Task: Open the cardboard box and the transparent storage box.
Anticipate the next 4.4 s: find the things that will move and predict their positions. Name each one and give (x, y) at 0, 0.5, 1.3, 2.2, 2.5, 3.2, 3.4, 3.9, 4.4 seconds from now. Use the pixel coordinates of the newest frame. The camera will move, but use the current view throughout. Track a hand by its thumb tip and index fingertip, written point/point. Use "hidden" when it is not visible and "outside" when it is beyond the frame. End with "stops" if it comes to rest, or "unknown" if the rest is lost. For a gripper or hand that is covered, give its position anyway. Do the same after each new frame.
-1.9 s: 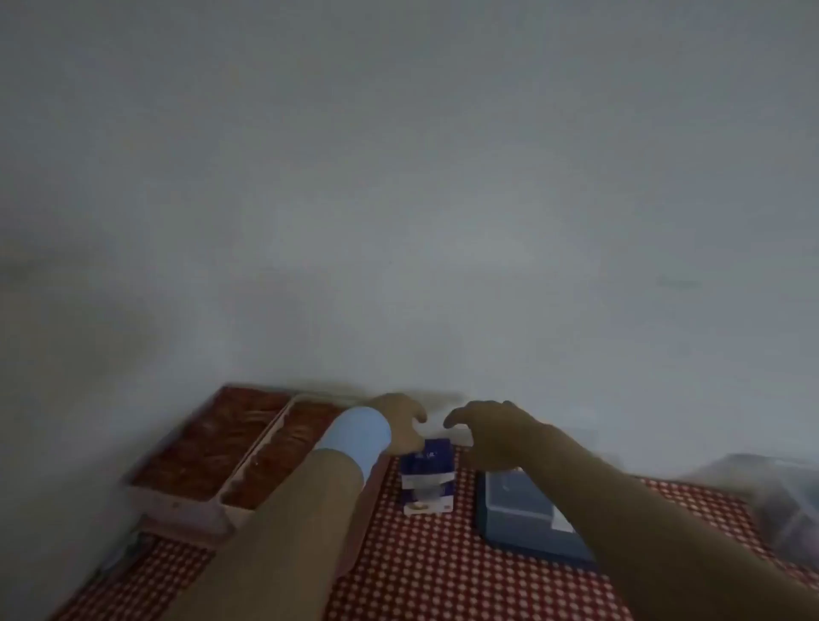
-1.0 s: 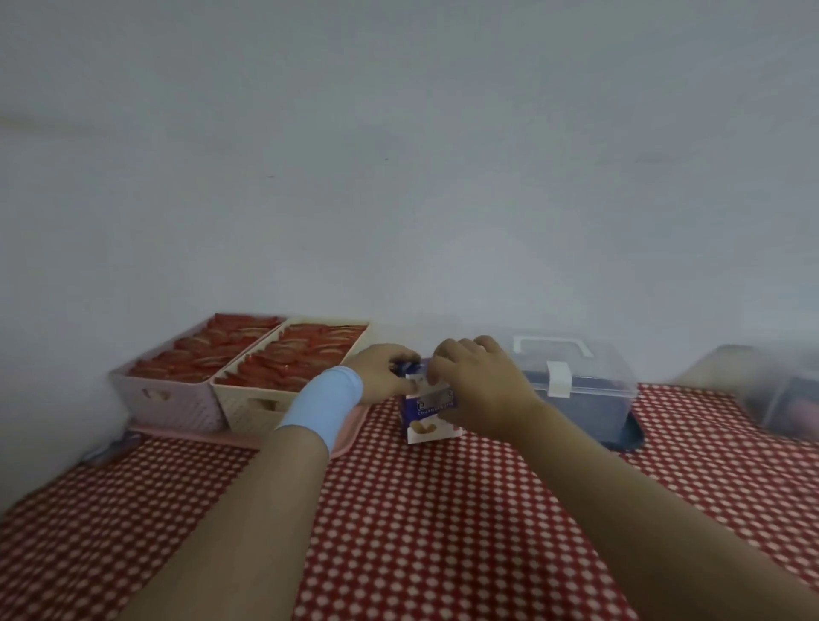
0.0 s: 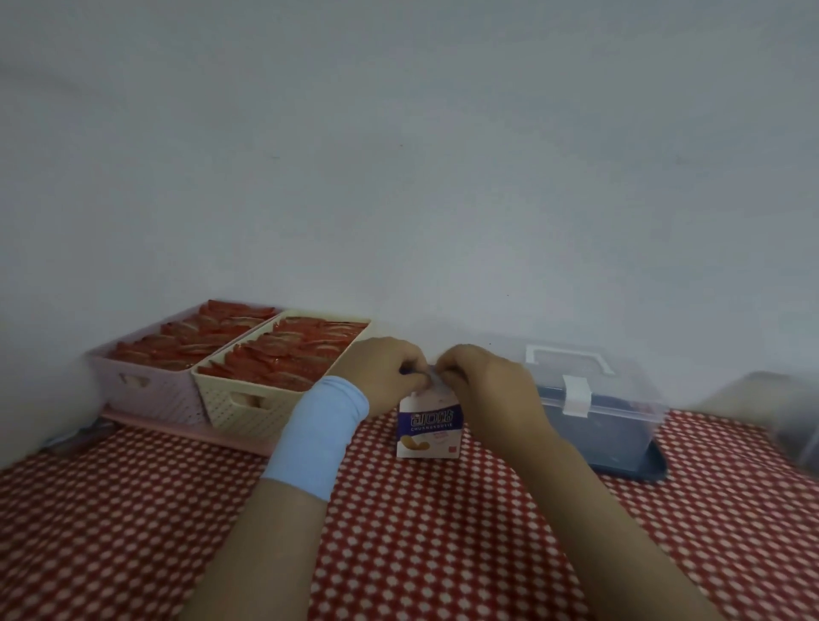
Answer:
blue and white cardboard bandage box: (429, 423) (421, 424) (416, 424) (412, 422) (397, 437) (416, 434) (423, 434) (431, 430) (423, 413)
left hand: (429, 376)/(426, 381) (421, 364)/(422, 371) (434, 378)/(413, 339) (444, 380)/(429, 336) (414, 347)/(401, 351) (414, 365)/(413, 373) (438, 366)/(426, 368) (389, 379)/(413, 362) (428, 408)/(418, 379)
right hand: (444, 365)/(438, 364) (442, 363)/(436, 356) (430, 380)/(441, 367) (468, 333)/(466, 350) (467, 316)/(481, 309) (416, 371)/(425, 346) (438, 365)/(430, 337) (460, 382)/(456, 390) (454, 377)/(439, 369)

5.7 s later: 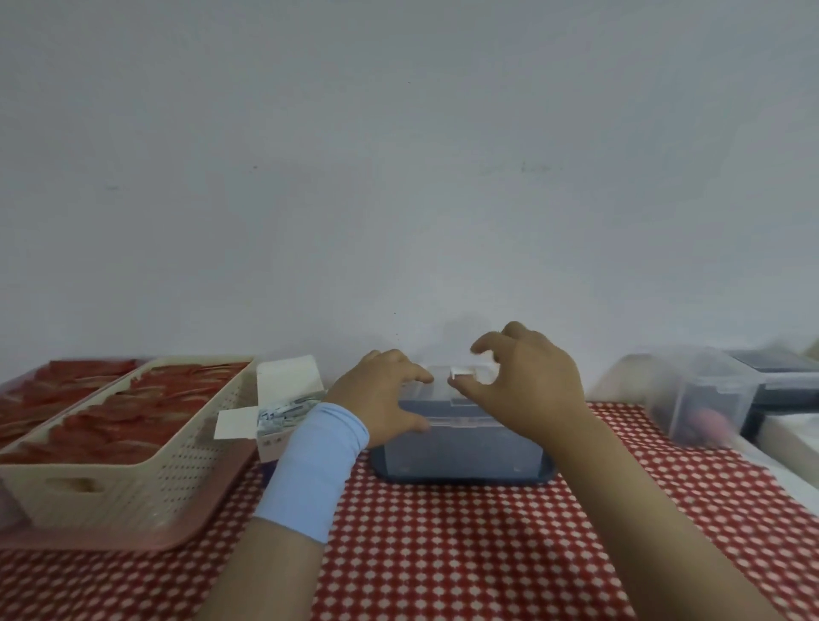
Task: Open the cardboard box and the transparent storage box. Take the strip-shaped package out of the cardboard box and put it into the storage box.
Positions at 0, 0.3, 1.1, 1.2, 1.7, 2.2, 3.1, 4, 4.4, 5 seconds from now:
blue and white cardboard bandage box: (279, 429) (279, 429) (279, 429) (279, 429) (279, 429) (294, 458) (309, 441) (310, 452) stops
transparent storage box with hinged lid: (461, 425) (463, 416) (469, 399) (468, 398) (454, 391) stops
bunch of wrapped bandage strips: hidden hidden hidden hidden hidden hidden (331, 387) (334, 352) (329, 370) (349, 360)
left hand: (435, 418)/(435, 372) (424, 370)/(425, 340) (426, 373)/(398, 292) (430, 375)/(401, 292) (439, 381)/(427, 332) (303, 465)/(294, 378) (314, 437)/(317, 362) (325, 348)/(323, 342) (335, 344)/(363, 345) (356, 341)/(377, 347)
right hand: (451, 373)/(471, 349) (482, 338)/(521, 324) (494, 411)/(492, 354) (493, 411)/(494, 356) (480, 379)/(480, 346) (348, 389)/(328, 379) (336, 369)/(338, 371) (353, 330)/(348, 330) (347, 335)/(331, 331) (335, 410)/(342, 345)

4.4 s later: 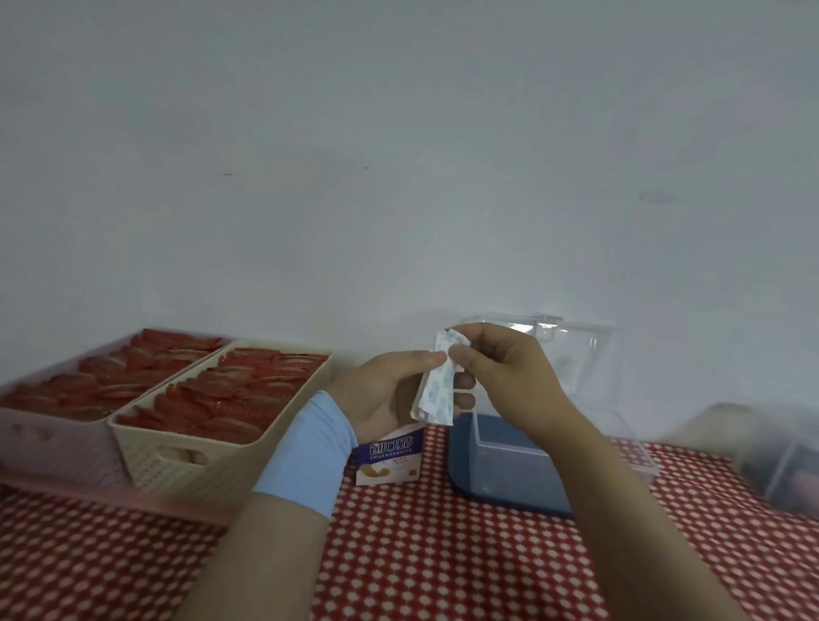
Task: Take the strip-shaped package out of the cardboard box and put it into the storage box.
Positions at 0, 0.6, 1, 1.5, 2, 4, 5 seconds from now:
blue and white cardboard bandage box: (389, 456) (389, 456) (389, 456) (389, 456) (389, 456) (389, 456) (391, 435)
bunch of wrapped bandage strips: (439, 379) (459, 372) (457, 381) (470, 404) (477, 388) (483, 468) (483, 468)
left hand: (448, 354)/(473, 359) (470, 354)/(482, 362) (468, 358)/(483, 368) (486, 386)/(485, 393) (486, 390)/(477, 378) (476, 406)/(469, 438) (400, 404)/(383, 349)
right hand: (457, 346)/(442, 340) (443, 421)/(452, 355) (446, 427)/(449, 354) (482, 375)/(476, 379) (496, 368)/(489, 371) (498, 455)/(511, 461) (391, 385)/(387, 388)

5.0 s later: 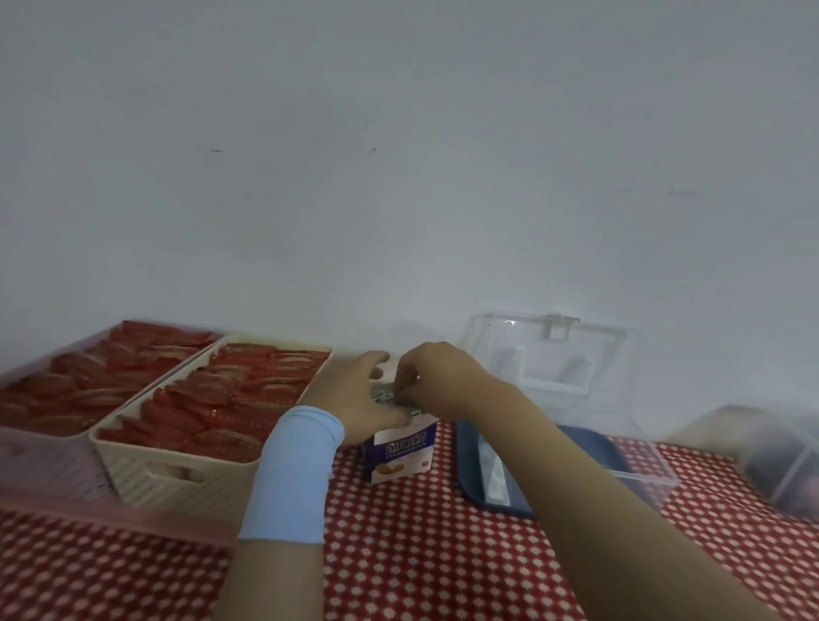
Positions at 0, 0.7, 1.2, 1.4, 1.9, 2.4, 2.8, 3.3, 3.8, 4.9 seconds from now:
bunch of wrapped bandage strips: hidden (402, 363) (429, 365) (423, 372) (406, 362) (363, 353) (361, 356) (365, 355) (463, 381) (483, 386)
left hand: (410, 412)/(390, 350) (390, 362)/(387, 358) (421, 345)/(443, 357) (418, 356)/(440, 361) (405, 340)/(425, 344) (367, 339)/(368, 344) (367, 343)/(365, 347) (372, 344)/(368, 348) (460, 361)/(478, 366) (486, 373)/(500, 376)
right hand: (399, 391)/(395, 392) (409, 347)/(409, 361) (438, 344)/(432, 349) (427, 350)/(425, 320) (391, 411)/(409, 357) (396, 388)/(392, 388) (409, 351)/(402, 356) (425, 340)/(421, 347) (466, 358)/(463, 362) (473, 414)/(490, 389)

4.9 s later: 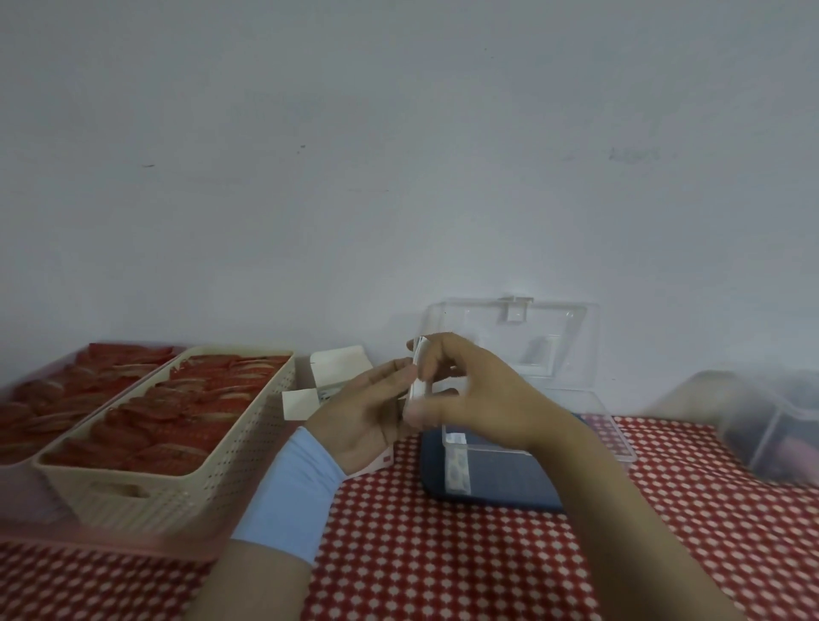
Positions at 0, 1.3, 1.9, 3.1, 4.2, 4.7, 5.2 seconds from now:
blue and white cardboard bandage box: (343, 391) (343, 391) (343, 391) (343, 391) (335, 438) (342, 434) (342, 434)
bunch of wrapped bandage strips: (417, 378) (439, 384) (482, 405) (478, 462) (474, 469) stops
left hand: (421, 364)/(441, 366) (432, 387)/(431, 380) (440, 391)/(432, 417) (437, 406)/(445, 428) (356, 422)/(345, 359) (341, 370)/(350, 368) (349, 366)/(354, 363)
right hand: (401, 408)/(423, 380) (447, 364)/(444, 368) (484, 402)/(487, 402) (499, 453)/(504, 455) (362, 387)/(370, 384) (360, 362)/(360, 368) (356, 357)/(353, 358)

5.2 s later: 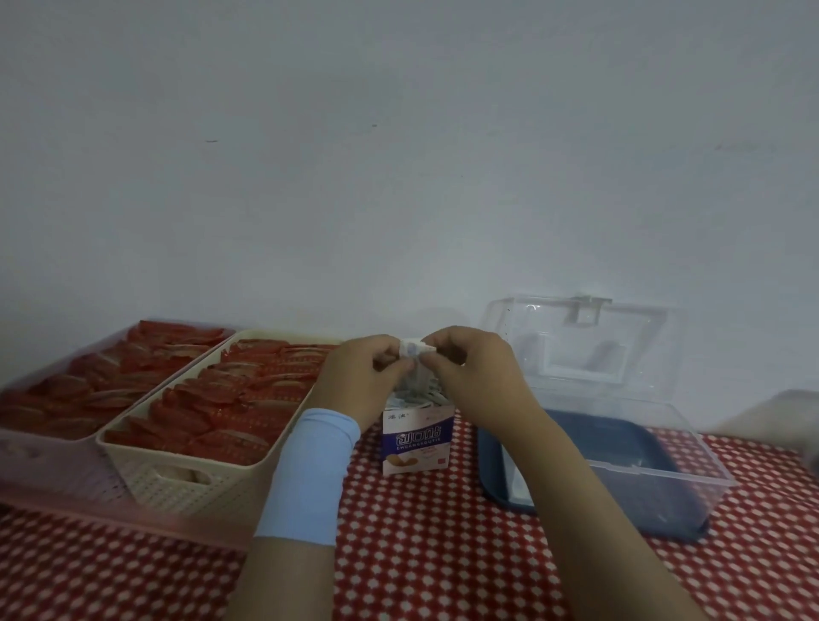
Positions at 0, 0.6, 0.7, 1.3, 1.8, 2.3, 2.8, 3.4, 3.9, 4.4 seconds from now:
bunch of wrapped bandage strips: (413, 366) (423, 356) (417, 358) (415, 354) (451, 375) (546, 378) (579, 387) (588, 478) (576, 483) (580, 483)
left hand: (412, 361)/(417, 357) (412, 339)/(443, 347) (411, 341)/(441, 348) (415, 333)/(438, 341) (459, 354)/(471, 353) (521, 376)/(521, 367) (548, 386)/(548, 378) (560, 468)/(561, 417) (551, 465)/(544, 387) (473, 353)/(483, 349)
right hand: (422, 351)/(418, 353) (439, 326)/(428, 309) (433, 328)/(421, 309) (391, 416)/(417, 366) (466, 336)/(456, 310) (543, 342)/(535, 344) (563, 378)/(559, 385) (594, 468)/(606, 479) (579, 462)/(588, 460) (553, 348)/(549, 361)

